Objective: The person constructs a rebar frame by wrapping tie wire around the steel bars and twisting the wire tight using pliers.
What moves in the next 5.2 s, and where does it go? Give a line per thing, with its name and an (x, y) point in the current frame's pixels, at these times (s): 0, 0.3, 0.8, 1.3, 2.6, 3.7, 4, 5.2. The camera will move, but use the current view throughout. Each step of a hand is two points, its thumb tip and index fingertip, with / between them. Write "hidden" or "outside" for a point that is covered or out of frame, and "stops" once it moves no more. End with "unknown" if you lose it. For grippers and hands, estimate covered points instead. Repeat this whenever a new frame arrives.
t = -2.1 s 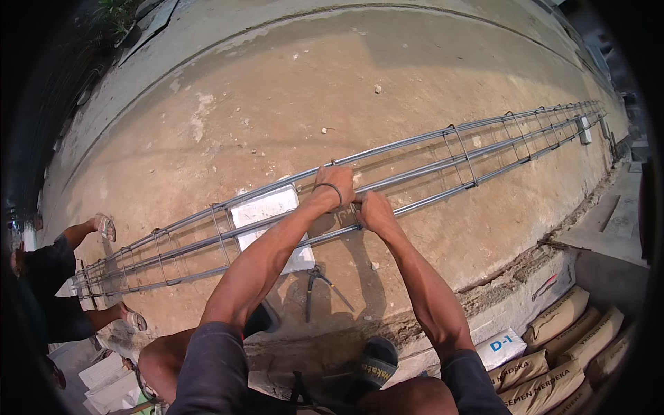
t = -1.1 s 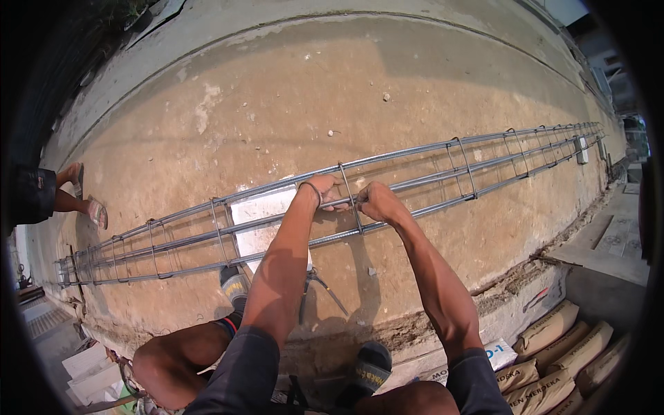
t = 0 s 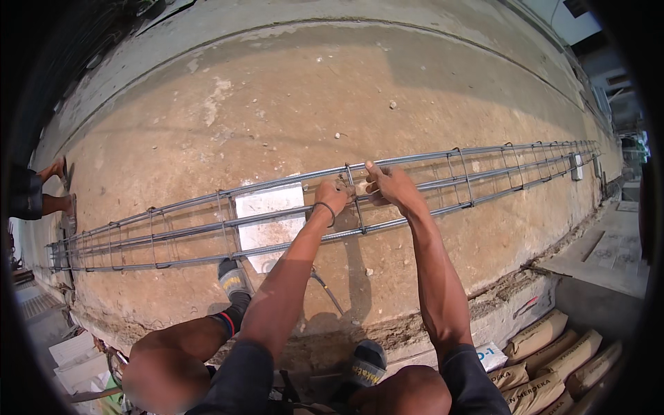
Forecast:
steel pliers with dark and yellow handles: (321, 283) (321, 283) (321, 283) (330, 290) (316, 308) (369, 229) (356, 223) (361, 209)
short piece of tie wire: (349, 187) (342, 197) (359, 202) (344, 201) hidden (351, 198) (358, 205) (364, 212)
left hand: (353, 190)/(347, 193) (344, 193)/(336, 193) (367, 208)/(366, 201) (339, 191)/(340, 201) (328, 225)/(304, 208) (348, 197)/(349, 195) (357, 207)/(359, 205) (368, 216)/(371, 215)
right hand: (359, 171)/(365, 188) (355, 202)/(349, 208) (348, 188)/(361, 189) (320, 290)/(335, 281) (330, 296)/(337, 296) (409, 233)/(391, 233) (400, 218)/(386, 227) (395, 218)/(397, 220)

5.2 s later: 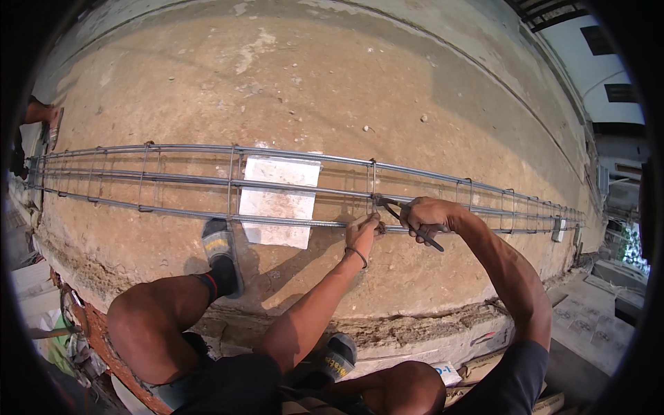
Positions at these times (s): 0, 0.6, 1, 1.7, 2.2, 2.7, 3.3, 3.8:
steel pliers with dark and yellow handles: (398, 212) (404, 226) (397, 203) (398, 205) (391, 216) (377, 244) (425, 270) (431, 278)
short piece of tie wire: (375, 210) hidden hidden hidden hidden (376, 247) (483, 234) (477, 238)
left hand: (378, 215)/(379, 215) (390, 193)/(387, 203) (395, 185)/(402, 193) (399, 193)/(402, 198) (380, 212)/(397, 218) (392, 240)/(385, 236) (497, 224)/(492, 228) (484, 239)/(475, 231)
right hand: (409, 225)/(409, 228) (400, 240)/(401, 246) (422, 220)/(423, 207) (418, 237)/(408, 202) (412, 239)/(407, 232) (406, 301)/(412, 289) (468, 278)/(465, 268) (480, 250)/(474, 251)

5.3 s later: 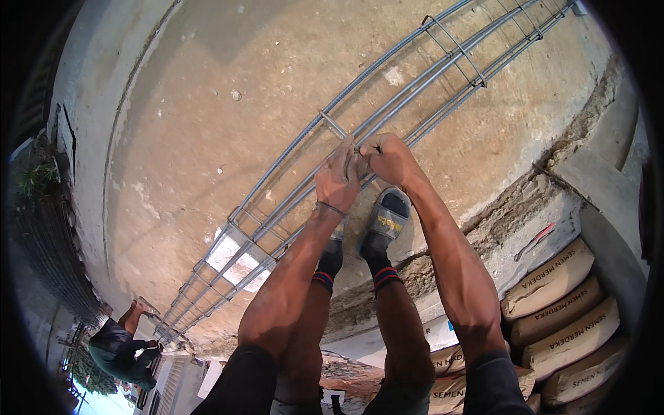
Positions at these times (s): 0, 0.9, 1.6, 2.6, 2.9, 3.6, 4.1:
steel pliers with dark and yellow handles: (418, 206) (418, 206) (418, 206) (432, 212) (360, 181) (339, 176) (366, 186)
short piece of tie wire: (358, 150) (352, 144) (346, 155) stops
left hand: (357, 159)/(348, 142) (350, 139)/(353, 132) (350, 160)/(346, 153) (342, 140)/(339, 155) (338, 138)/(339, 151) (344, 144)/(340, 150) (345, 150)/(338, 145)
right hand: (365, 150)/(366, 156) (346, 162)/(358, 158) (351, 143)/(353, 153) (439, 231)/(442, 236) (367, 189)/(370, 198) (328, 183)/(320, 181) (362, 196)/(362, 193)

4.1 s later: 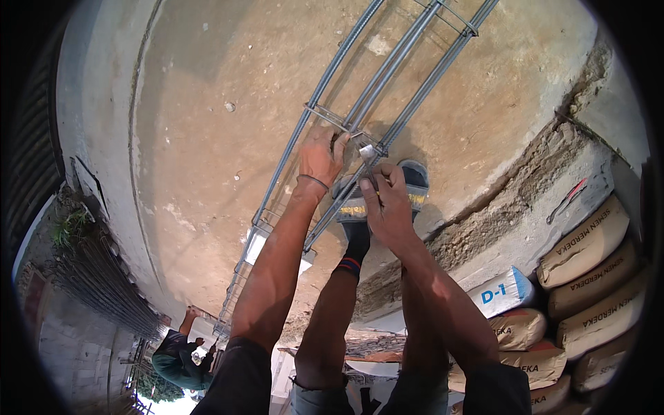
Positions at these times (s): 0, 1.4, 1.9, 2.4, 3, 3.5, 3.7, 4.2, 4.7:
steel pliers with dark and yellow handles: (368, 171) (370, 171) (371, 165) (371, 169) (352, 169) (373, 144) (367, 144) (360, 143) (380, 136)
left hand: (342, 137)/(335, 132) (351, 148)/(346, 142) (356, 147)/(350, 143) (355, 143)/(352, 140) (352, 138)/(352, 136) (357, 125)/(374, 126) (360, 117)/(371, 126) (358, 119)/(373, 123) (370, 114)/(384, 118)
right hand: (363, 184)/(365, 179) (373, 195)/(359, 185) (390, 197)/(371, 186) (383, 200)/(369, 187) (363, 197)/(351, 184) (400, 161)/(392, 135) (404, 175)/(386, 140) (406, 161)/(386, 127) (419, 157)/(418, 136)

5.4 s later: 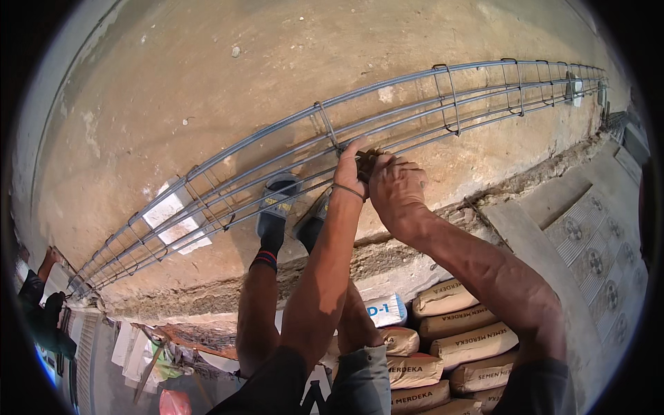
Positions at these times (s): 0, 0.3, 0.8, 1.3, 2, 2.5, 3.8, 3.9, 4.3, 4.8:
steel pliers with dark and yellow handles: (366, 163) (371, 187) (367, 176) (365, 186) (371, 243) (382, 247) (205, 312) (183, 314) (149, 280) (162, 276)
left hand: (364, 138)/(368, 150) (360, 150)/(361, 158) (349, 154)/(366, 143) (346, 164)/(350, 179) (334, 145)/(320, 154) (328, 147)/(321, 165) (249, 350)/(249, 345) (268, 348)/(268, 343) (252, 331)/(253, 327) (212, 325)/(212, 324)
right hand: (391, 185)/(398, 164) (381, 213)/(381, 208) (372, 199)/(387, 164) (393, 194)/(394, 194) (390, 266)/(384, 273) (393, 278)/(388, 288) (204, 369)/(207, 353) (185, 366)/(188, 353) (159, 328)/(160, 318) (165, 317)/(168, 310)

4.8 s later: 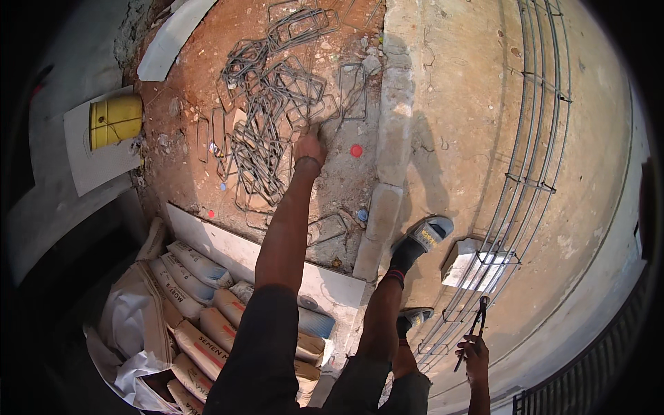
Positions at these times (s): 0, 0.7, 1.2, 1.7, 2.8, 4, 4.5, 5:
steel pliers with dark and yellow handles: (477, 324) (438, 344) outside outside outside (375, 370) stops
long strand of tie wire: (338, 112) hidden hidden outside outside (413, 360) stops
right hand: (468, 343)/(466, 338) outside outside outside outside (404, 367)/(405, 365) stops

